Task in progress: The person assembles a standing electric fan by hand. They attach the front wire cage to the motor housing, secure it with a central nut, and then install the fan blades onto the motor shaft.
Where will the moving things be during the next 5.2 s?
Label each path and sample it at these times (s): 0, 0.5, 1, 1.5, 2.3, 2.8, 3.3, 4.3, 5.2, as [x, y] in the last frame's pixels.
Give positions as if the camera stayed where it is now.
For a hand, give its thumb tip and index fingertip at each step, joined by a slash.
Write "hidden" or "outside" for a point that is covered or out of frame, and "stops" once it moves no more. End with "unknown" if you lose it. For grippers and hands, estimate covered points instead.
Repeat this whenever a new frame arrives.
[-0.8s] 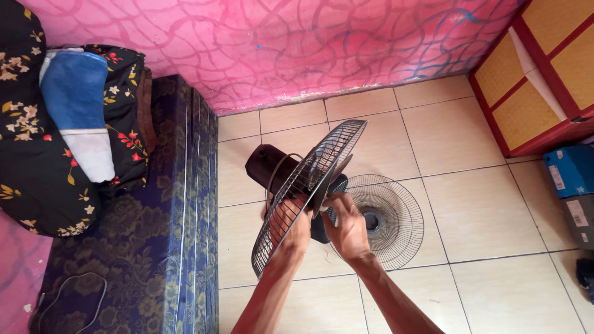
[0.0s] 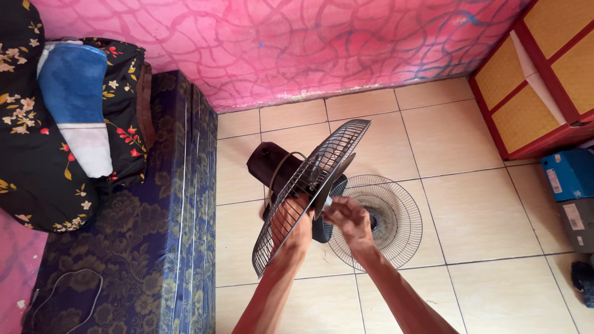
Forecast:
right hand: [328, 208]/[329, 201] [346, 202]/[338, 202] [330, 208]/[332, 203] [342, 197]/[336, 199] [325, 221]/[326, 217] [333, 195]/[322, 207] [325, 214]/[330, 199] [318, 217]/[325, 203] [321, 211]/[324, 204]

